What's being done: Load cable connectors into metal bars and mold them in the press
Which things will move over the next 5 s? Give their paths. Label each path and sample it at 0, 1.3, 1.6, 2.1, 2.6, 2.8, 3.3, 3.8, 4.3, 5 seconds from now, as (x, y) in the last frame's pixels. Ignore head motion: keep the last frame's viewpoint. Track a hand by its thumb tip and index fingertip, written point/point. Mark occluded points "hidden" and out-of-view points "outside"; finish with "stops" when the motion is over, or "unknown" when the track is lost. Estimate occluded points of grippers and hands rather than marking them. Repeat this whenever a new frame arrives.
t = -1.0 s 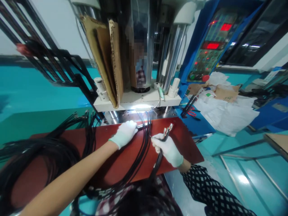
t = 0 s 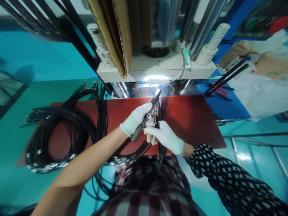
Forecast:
left hand: (153, 104)/(152, 114) (153, 106)/(152, 117) (153, 106)/(151, 117) (155, 110)/(150, 116) (153, 107)/(149, 116) (153, 107)/(151, 117) (158, 112)/(151, 118) (157, 110)/(151, 118) (154, 110)/(150, 118) (154, 110)/(151, 119)
right hand: (144, 130)/(145, 135) (149, 126)/(150, 132) (148, 129)/(150, 136) (146, 131)/(149, 136) (167, 118)/(164, 122) (154, 123)/(153, 125) (149, 128)/(153, 134) (152, 123)/(153, 125) (163, 119)/(157, 119) (152, 124)/(154, 130)

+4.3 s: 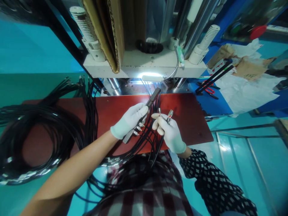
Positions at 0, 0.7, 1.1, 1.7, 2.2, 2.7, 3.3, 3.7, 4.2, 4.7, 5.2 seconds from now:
left hand: (149, 107)/(145, 116) (149, 108)/(146, 117) (151, 109)/(147, 118) (145, 104)/(143, 113) (147, 107)/(144, 116) (147, 108)/(145, 118) (153, 114)/(147, 120) (149, 109)/(144, 117) (151, 112)/(149, 120) (152, 115)/(145, 120) (152, 113)/(149, 121)
right hand: (158, 116)/(152, 117) (147, 122)/(149, 127) (147, 123)/(151, 128) (161, 116)/(164, 118) (166, 110)/(159, 112) (151, 119)/(150, 122) (149, 117)/(152, 124) (160, 119)/(161, 119) (156, 115)/(158, 121) (154, 116)/(156, 122) (155, 116)/(159, 122)

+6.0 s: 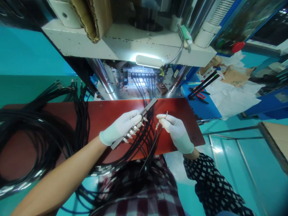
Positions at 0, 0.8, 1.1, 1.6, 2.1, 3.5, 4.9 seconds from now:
grey metal connector bar: (135, 124) (136, 125) (137, 126) (134, 123) (124, 115) (126, 127) (128, 125)
black cable bunch with metal connectors: (149, 157) (152, 159) (150, 159) (149, 158) (139, 162) (141, 152) (139, 152)
left hand: (144, 116)/(141, 122) (144, 119)/(141, 126) (145, 120)/(140, 127) (143, 117)/(142, 123) (127, 104)/(125, 116) (137, 118)/(134, 126) (136, 120)/(132, 126)
right hand: (161, 119)/(156, 116) (151, 121)/(154, 127) (150, 119)/(152, 126) (172, 122)/(168, 121) (166, 136)/(163, 136) (146, 117)/(149, 122) (145, 121)/(147, 119)

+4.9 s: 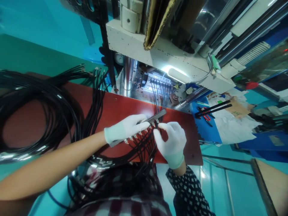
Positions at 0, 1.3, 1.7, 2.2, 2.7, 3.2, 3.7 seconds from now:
grey metal connector bar: (140, 126) (142, 127) (142, 127) (142, 127) (143, 125) (142, 128) (168, 132)
black cable bunch with metal connectors: (145, 156) (142, 159) (141, 162) (143, 165) (142, 170) (147, 156) (162, 159)
black cable bunch with molded plugs: (134, 152) (134, 152) (134, 152) (134, 152) (134, 152) (134, 152) (145, 137)
left hand: (151, 124)/(143, 128) (150, 122)/(142, 128) (150, 121)/(143, 127) (149, 120)/(144, 127) (149, 119)/(142, 126) (154, 123)/(146, 128) (164, 97)/(164, 103)
right hand: (157, 128)/(159, 125) (143, 134)/(144, 134) (139, 137)/(140, 137) (135, 139)/(137, 138) (130, 142)/(132, 145) (162, 119)/(156, 113) (191, 139)/(186, 135)

